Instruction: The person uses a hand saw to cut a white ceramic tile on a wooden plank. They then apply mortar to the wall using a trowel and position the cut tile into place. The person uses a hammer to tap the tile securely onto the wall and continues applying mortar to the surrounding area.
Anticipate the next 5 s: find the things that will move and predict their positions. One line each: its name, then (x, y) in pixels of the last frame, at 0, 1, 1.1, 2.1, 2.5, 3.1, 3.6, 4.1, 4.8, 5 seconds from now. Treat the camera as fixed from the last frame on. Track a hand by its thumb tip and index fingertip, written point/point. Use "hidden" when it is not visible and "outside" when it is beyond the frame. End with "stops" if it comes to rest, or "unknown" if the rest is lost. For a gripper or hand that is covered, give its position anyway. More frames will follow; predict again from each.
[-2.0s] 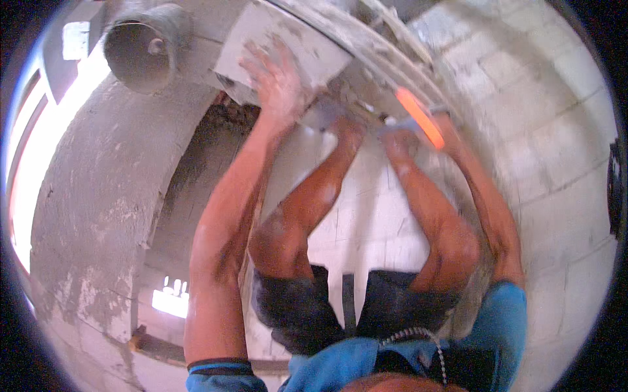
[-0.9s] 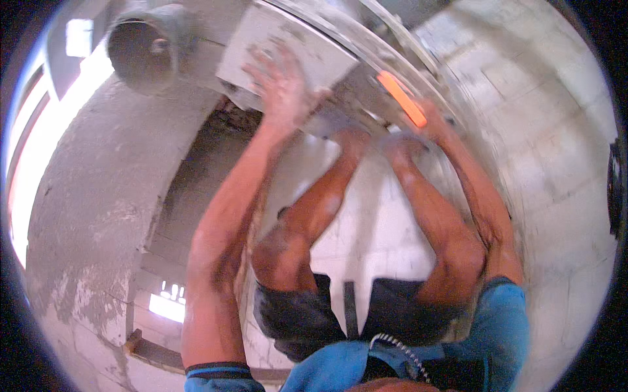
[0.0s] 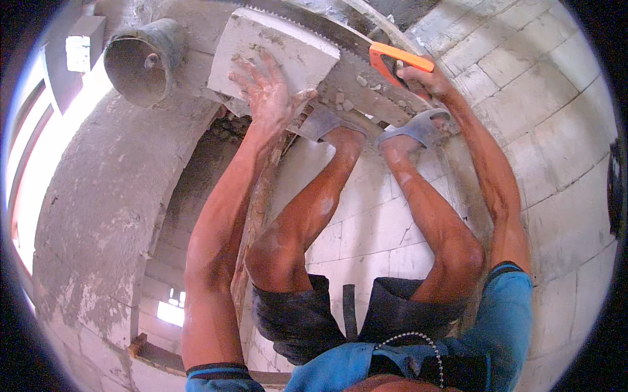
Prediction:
hand saw with orange handle: (358, 43) (382, 82) (361, 65) (368, 70) (379, 78) (345, 46) (400, 53) (395, 90) (426, 118) (415, 117)
left hand: (316, 96)/(259, 54) (313, 95)/(264, 50) (314, 96)/(262, 51) (312, 92)/(256, 49) (313, 89)/(259, 45) (311, 92)/(254, 51) (313, 88)/(258, 48) (242, 30)/(214, 22) (215, 93)/(237, 101) (186, 76)/(196, 88)
right hand: (407, 79)/(409, 82) (406, 120)/(402, 105) (397, 112)/(388, 93) (394, 114)/(392, 101) (392, 114)/(389, 101) (390, 108)/(387, 95) (427, 109)/(434, 111) (420, 146)/(425, 139) (430, 189)/(438, 191) (425, 191)/(436, 193)

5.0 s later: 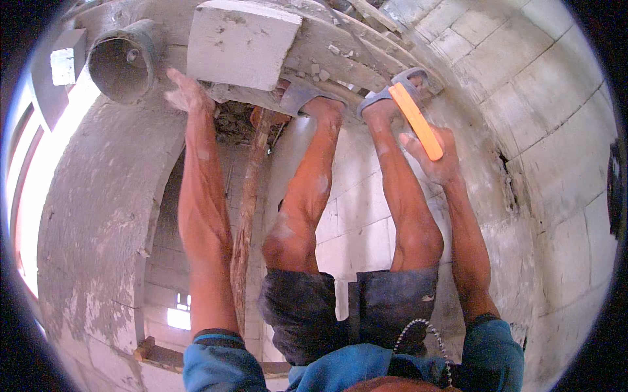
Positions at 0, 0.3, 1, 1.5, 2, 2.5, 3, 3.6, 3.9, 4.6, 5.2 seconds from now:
white masonry block: (241, 45) (242, 46) (297, 50) (311, 59) (299, 64) (303, 67) (307, 78) (274, 136) (261, 160) (231, 163) (263, 169)
hand saw with orange handle: (383, 73) (381, 79) (377, 98) (382, 137) (385, 148) (372, 119) (347, 140) (347, 193) (355, 121) (306, 238) (279, 282)
left hand: (168, 72)/(178, 84) (187, 5)/(175, 14) (287, 27)/(232, 9) (310, 77)/(282, 34) (296, 79)/(271, 16) (295, 88)/(274, 28) (285, 135)/(253, 59) (262, 219)/(191, 155) (253, 251)/(171, 201) (236, 235)/(178, 215) (258, 260)/(195, 229)
right hand: (404, 141)/(416, 144) (398, 151)/(405, 152) (399, 167)/(405, 161) (398, 209)/(404, 208) (400, 211)/(406, 198) (390, 184)/(390, 172) (386, 246)/(391, 237) (378, 284)/(374, 249) (386, 203)/(391, 193) (367, 342)/(383, 334) (359, 367)/(365, 359)

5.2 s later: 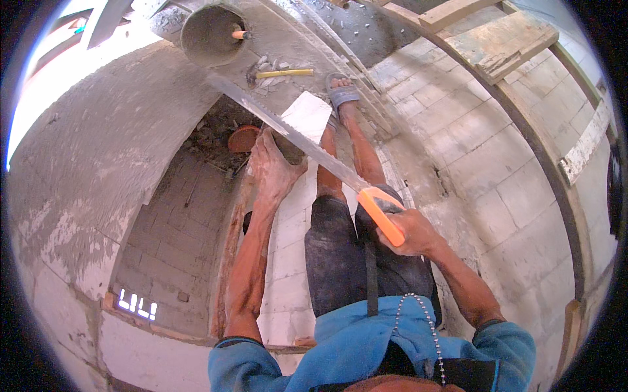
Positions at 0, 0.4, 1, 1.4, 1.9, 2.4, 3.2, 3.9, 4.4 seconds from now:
white masonry block: (302, 125) (332, 127) (277, 159) (274, 186) (266, 189) (265, 315) outside (310, 386) (299, 363)
hand saw with orange handle: (329, 163) (359, 157) (321, 82) (310, 89) (302, 89) stops
left hand: (304, 163)/(269, 129) (330, 167)/(303, 125) (295, 191)/(246, 187) (264, 214)/(256, 214) (271, 226)/(255, 216) (305, 327)/(241, 314) (346, 361)/(339, 353) (330, 361)/(320, 347) (325, 343)/(318, 327)
right hand: (380, 233)/(382, 225) (391, 232)/(397, 226) (325, 109)/(327, 102) (311, 108)/(314, 101) (270, 125)/(248, 98) (306, 311)/(223, 300) outside outside (307, 375)/(304, 383)

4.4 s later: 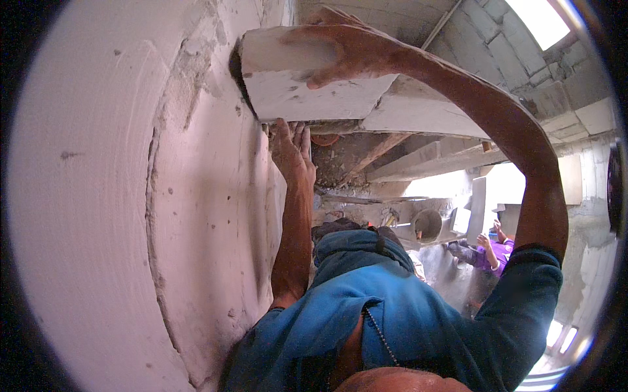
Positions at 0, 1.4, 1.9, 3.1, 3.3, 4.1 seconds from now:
white masonry block: (309, 76) (301, 87) (307, 67) (294, 64) (295, 63) (297, 69)
left hand: (280, 122)/(283, 120) (282, 124)/(282, 128) (279, 86)/(266, 71) (257, 76)/(264, 90) (258, 72)/(261, 89) (274, 57)/(287, 75)
right hand: (317, 84)/(290, 39) (306, 97)/(286, 63) (298, 103)/(296, 75) (298, 98)/(292, 73) (300, 95)/(294, 71) (357, 217)/(359, 212)

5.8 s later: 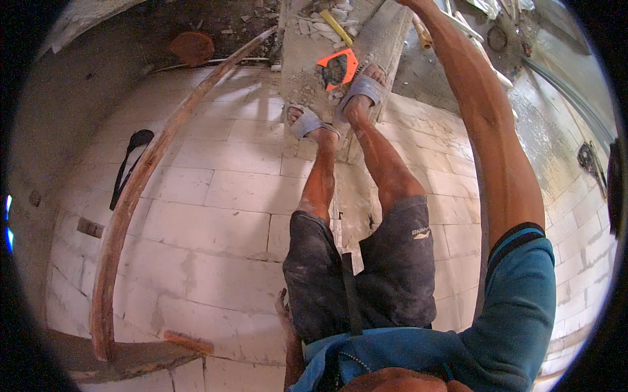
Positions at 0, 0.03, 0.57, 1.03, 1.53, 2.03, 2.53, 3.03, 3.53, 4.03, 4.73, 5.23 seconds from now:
mortar trowel with orange handle: hidden hidden outside hidden outside outside hidden (202, 348) (164, 335) (155, 361) (143, 372) outside
left hand: (290, 300)/(283, 292) (290, 301)/(282, 293) (302, 298)/(292, 290) (271, 281)/(259, 270) (250, 261)/(245, 250) (252, 274)/(251, 269) (258, 267)/(258, 255) (280, 265)/(280, 255) (293, 279)/(288, 271) (293, 282)/(288, 267) (288, 288)/(287, 272) (282, 266)/(283, 255)
right hand: outside outside (434, 45)/(429, 29) outside outside (225, 390)/outside outside (226, 334)/(209, 329) (184, 333)/(168, 333) (171, 385)/(157, 387) (187, 386)/(178, 370) outside

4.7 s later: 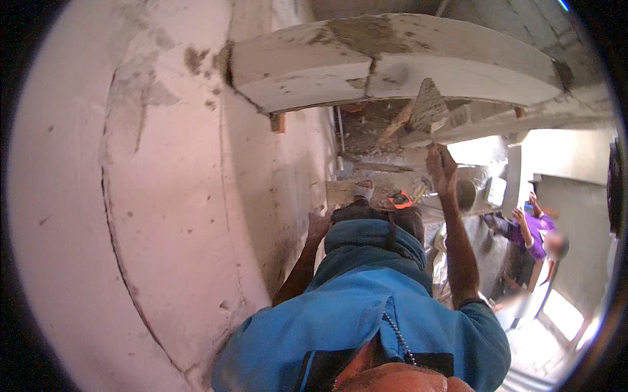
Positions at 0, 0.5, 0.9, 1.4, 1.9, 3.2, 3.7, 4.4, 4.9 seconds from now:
mortar trowel with orange handle: (429, 113) (344, 42) (253, 95) (335, 106) (465, 203) (452, 233) (481, 200) (457, 159) (441, 150)
grey mortar bucket: (465, 194) (465, 194) (465, 194) (465, 194) (465, 194) (475, 199) (487, 196) (452, 173) (407, 168)
left hand: (331, 209)/(322, 206) (331, 200)/(327, 199) (333, 194)/(330, 193) (335, 190)/(330, 185) (373, 192)/(365, 185) (469, 176)/(466, 175) (472, 171)/(469, 168) (431, 148)/(429, 142) (378, 145)/(382, 145)
right hand: (432, 151)/(430, 148) (365, 126)/(375, 97) (295, 154)/(292, 123) (375, 165)/(375, 131) (446, 217)/(440, 221) (444, 252)/(443, 249) (488, 227)/(490, 222) (482, 175)/(479, 154) (473, 167)/(472, 148)

